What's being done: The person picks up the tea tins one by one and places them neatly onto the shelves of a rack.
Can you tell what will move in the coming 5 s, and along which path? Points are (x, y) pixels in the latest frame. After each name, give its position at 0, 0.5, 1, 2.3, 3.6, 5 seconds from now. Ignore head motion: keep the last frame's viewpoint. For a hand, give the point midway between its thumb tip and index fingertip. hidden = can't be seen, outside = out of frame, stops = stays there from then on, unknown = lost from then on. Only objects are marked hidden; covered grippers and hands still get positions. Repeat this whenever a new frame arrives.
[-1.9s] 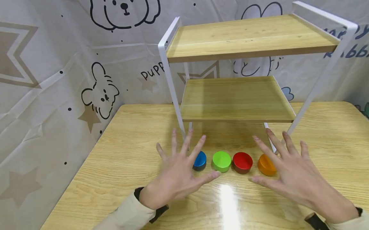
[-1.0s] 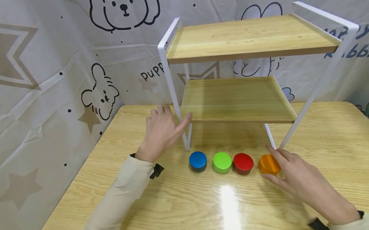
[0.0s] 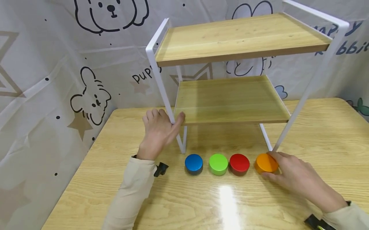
orange tea tin: (266, 164) (263, 159) (253, 153) (224, 141) (209, 128) (199, 112)
right hand: (261, 163) (258, 158) (247, 152) (220, 141) (206, 130) (194, 114)

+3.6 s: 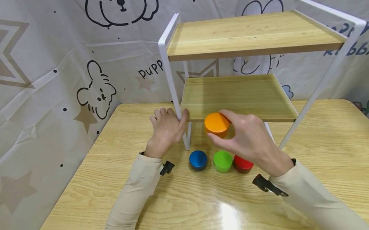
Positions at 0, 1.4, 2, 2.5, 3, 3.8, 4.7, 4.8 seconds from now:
orange tea tin: (217, 125) (206, 108) (200, 107) stops
right hand: (213, 126) (201, 110) (197, 108) (196, 106) (196, 106) (206, 97) (233, 130) (235, 134)

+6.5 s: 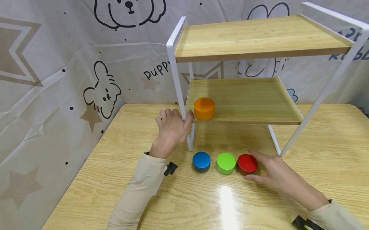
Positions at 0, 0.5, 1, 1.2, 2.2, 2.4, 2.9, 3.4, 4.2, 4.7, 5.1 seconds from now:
red tea tin: (247, 164) (247, 164) (246, 163) (246, 163) (248, 160) (248, 160) (251, 157) (252, 155) (237, 142) (231, 124) (232, 112)
right hand: (244, 162) (242, 162) (239, 160) (240, 161) (242, 159) (242, 159) (243, 157) (244, 154) (229, 144) (224, 124) (226, 113)

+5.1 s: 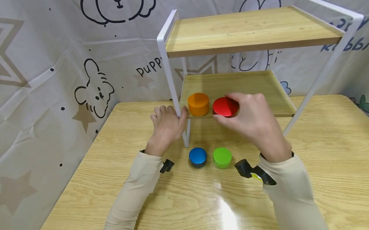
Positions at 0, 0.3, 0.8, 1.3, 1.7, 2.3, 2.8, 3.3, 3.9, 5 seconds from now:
right hand: (219, 109) (222, 105) (223, 102) (220, 102) (220, 102) (219, 101) (220, 101) (222, 104) (239, 105) (223, 138)

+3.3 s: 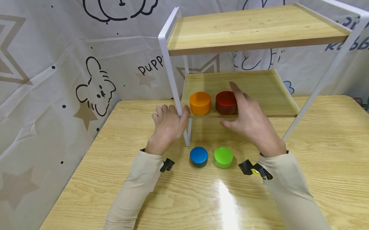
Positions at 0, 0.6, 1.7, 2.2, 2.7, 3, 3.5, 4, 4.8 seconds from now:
right hand: (224, 103) (242, 105) (225, 138) (221, 154) (222, 156) (221, 157) (221, 157) (222, 154) (222, 150)

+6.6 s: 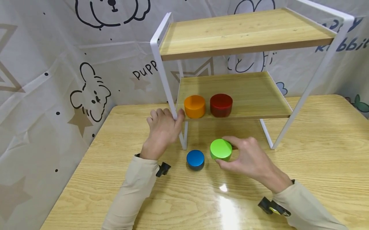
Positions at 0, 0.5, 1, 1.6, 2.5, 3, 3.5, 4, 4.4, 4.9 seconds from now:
green tea tin: (221, 151) (221, 150) (221, 149) (222, 149) (224, 147) (226, 144) (246, 130) (250, 120) (250, 112) (250, 104)
right hand: (219, 149) (219, 149) (219, 149) (219, 149) (221, 147) (224, 144) (241, 131) (244, 122) (246, 115) (246, 107)

